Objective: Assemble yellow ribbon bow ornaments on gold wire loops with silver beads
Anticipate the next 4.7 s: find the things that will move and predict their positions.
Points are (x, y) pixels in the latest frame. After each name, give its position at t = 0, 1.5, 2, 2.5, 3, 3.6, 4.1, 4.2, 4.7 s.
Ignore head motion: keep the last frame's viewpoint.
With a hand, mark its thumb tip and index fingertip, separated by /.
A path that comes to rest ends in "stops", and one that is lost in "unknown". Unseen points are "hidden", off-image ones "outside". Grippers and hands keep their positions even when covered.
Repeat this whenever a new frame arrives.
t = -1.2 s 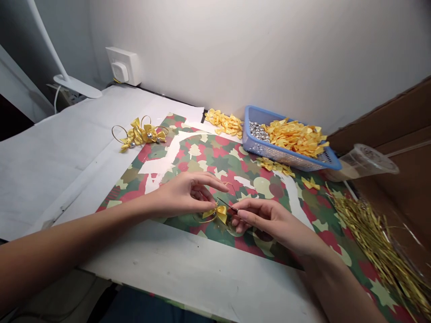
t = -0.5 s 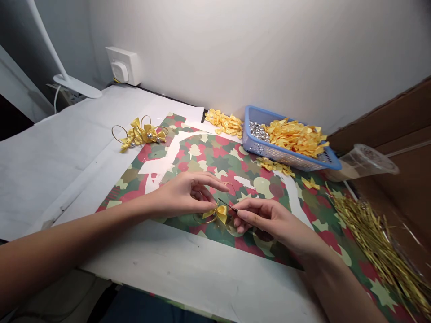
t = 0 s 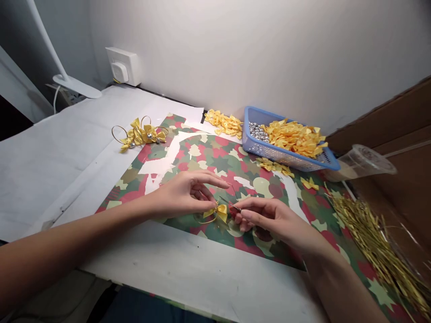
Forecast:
yellow bow ornament with gold loop and silver bead: (218, 213) (217, 211) (217, 209) (222, 217) (221, 210) (221, 209) (220, 204) stops
red-handled thread snips: (234, 208) (236, 208) (239, 199) (238, 198) (243, 203) (248, 205) (249, 199) (254, 196) (248, 203)
left hand: (216, 206)/(233, 190) (217, 206)/(230, 188) (218, 204)/(226, 187) (223, 209)/(228, 189) (220, 205)/(220, 192) (221, 205)/(220, 191) (219, 200)/(223, 198) (219, 201)/(225, 199) (221, 198)/(215, 185)
right hand: (238, 210)/(232, 213) (238, 213)/(229, 211) (243, 203)/(238, 203) (236, 209)/(228, 205) (246, 204)/(246, 205) (248, 209)/(246, 208) (252, 200)/(252, 203) (256, 195)/(253, 196) (248, 208)/(243, 199)

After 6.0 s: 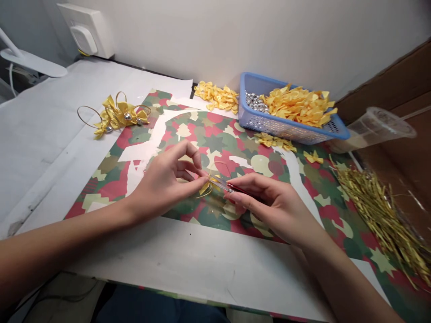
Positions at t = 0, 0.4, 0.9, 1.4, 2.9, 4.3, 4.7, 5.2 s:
yellow bow ornament with gold loop and silver bead: (209, 185) (212, 184) (212, 186) (212, 186) (214, 203) (216, 206) (217, 200) (215, 198)
red-handled thread snips: (232, 188) (231, 189) (233, 192) (236, 192) (236, 177) stops
left hand: (210, 179)/(196, 171) (208, 176)/(194, 170) (207, 178)/(188, 171) (209, 181)/(188, 172) (216, 195)/(193, 186) (217, 198)/(193, 187) (213, 194)/(214, 188) (216, 197)/(214, 183)
right hand: (229, 194)/(226, 190) (231, 185)/(226, 198) (233, 184)/(229, 206) (236, 184)/(235, 205) (226, 194)/(220, 201) (226, 198)/(219, 200) (228, 194)/(223, 200) (227, 194)/(221, 199)

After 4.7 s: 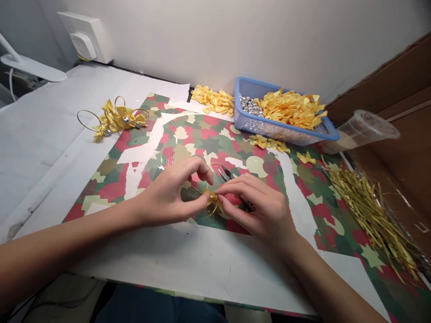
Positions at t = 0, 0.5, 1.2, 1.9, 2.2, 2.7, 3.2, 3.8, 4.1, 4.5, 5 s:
yellow bow ornament with gold loop and silver bead: (213, 200) (211, 198) (213, 198) (213, 207) (215, 208) (209, 223) (207, 231) (206, 229) (209, 227) (227, 220) (228, 224)
left hand: (209, 194)/(210, 189) (212, 197)/(210, 183) (206, 194)/(202, 180) (208, 198)/(209, 194) (215, 199)/(206, 190) (213, 215)/(204, 200) (209, 221)/(205, 206) (210, 221)/(204, 207) (208, 218)/(208, 209) (210, 207)/(218, 213) (208, 207)/(214, 216)
right hand: (223, 194)/(219, 200) (222, 194)/(217, 199) (224, 193)/(219, 188) (218, 191)/(214, 198) (220, 191)/(215, 198) (218, 205)/(217, 212) (217, 211)/(215, 220) (217, 210)/(218, 220) (220, 208)/(220, 216) (223, 200)/(222, 207) (222, 203)/(221, 210)

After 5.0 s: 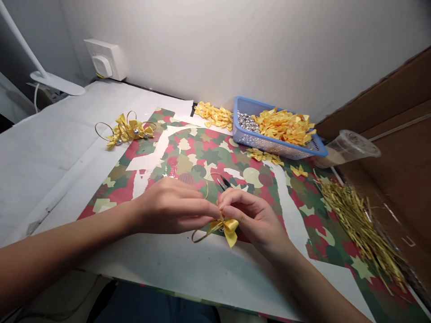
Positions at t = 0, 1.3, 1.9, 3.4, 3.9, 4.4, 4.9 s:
yellow bow ornament with gold loop and silver bead: (226, 227) (219, 250) (218, 231) (213, 242) (213, 236) stops
left hand: (209, 212)/(214, 220) (213, 232)/(200, 245) (207, 235)/(199, 242) (205, 236)/(201, 239) (204, 232)/(204, 237) (203, 232)/(204, 237) (210, 229)/(204, 235)
right hand: (222, 208)/(221, 215) (224, 224)/(225, 231) (225, 223)/(208, 217) (222, 234)/(214, 241) (218, 234)/(216, 234) (218, 235)/(217, 235) (214, 230)/(216, 236)

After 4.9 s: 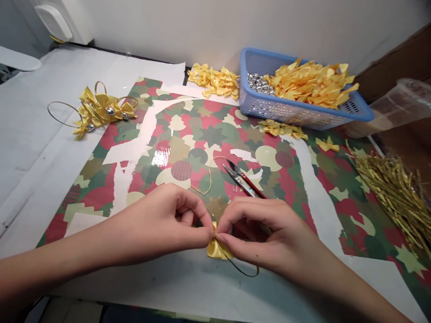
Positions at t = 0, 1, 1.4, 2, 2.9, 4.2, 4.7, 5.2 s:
yellow bow ornament with gold loop and silver bead: (217, 245) (214, 242) (216, 238) (218, 222) (217, 203) (219, 204) (223, 212) (226, 210)
left hand: (212, 235)/(206, 242) (209, 235)/(209, 240) (207, 230)/(207, 240) (212, 220)/(207, 222) (204, 203)/(209, 199) (219, 200)/(224, 195) (219, 210)/(217, 199) (211, 218)/(212, 214)
right hand: (218, 236)/(221, 244) (213, 232)/(218, 238) (214, 228)/(218, 236) (224, 218)/(225, 222) (228, 212)/(228, 206) (233, 204)/(230, 203) (239, 203)/(236, 209) (243, 200)/(245, 208)

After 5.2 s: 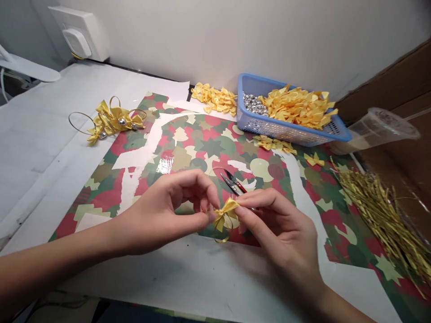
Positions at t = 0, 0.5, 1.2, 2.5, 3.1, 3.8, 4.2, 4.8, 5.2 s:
yellow bow ornament with gold loop and silver bead: (225, 214) (217, 204) (218, 210) (219, 213) (217, 207) (221, 204) (220, 213) (230, 216) (223, 210)
left hand: (211, 220)/(213, 215) (211, 200)/(205, 195) (207, 205)/(211, 211) (211, 215)/(209, 210) (215, 213)/(219, 204) (220, 211)/(219, 196) (220, 208)/(219, 196) (225, 212)/(213, 208) (219, 201)/(217, 200)
right hand: (239, 206)/(241, 212) (227, 207)/(234, 187) (228, 208)/(220, 208) (226, 210)/(226, 216) (225, 212)/(222, 217) (233, 206)/(231, 215) (232, 203)/(232, 216) (243, 199)/(245, 218) (236, 204)/(236, 217)

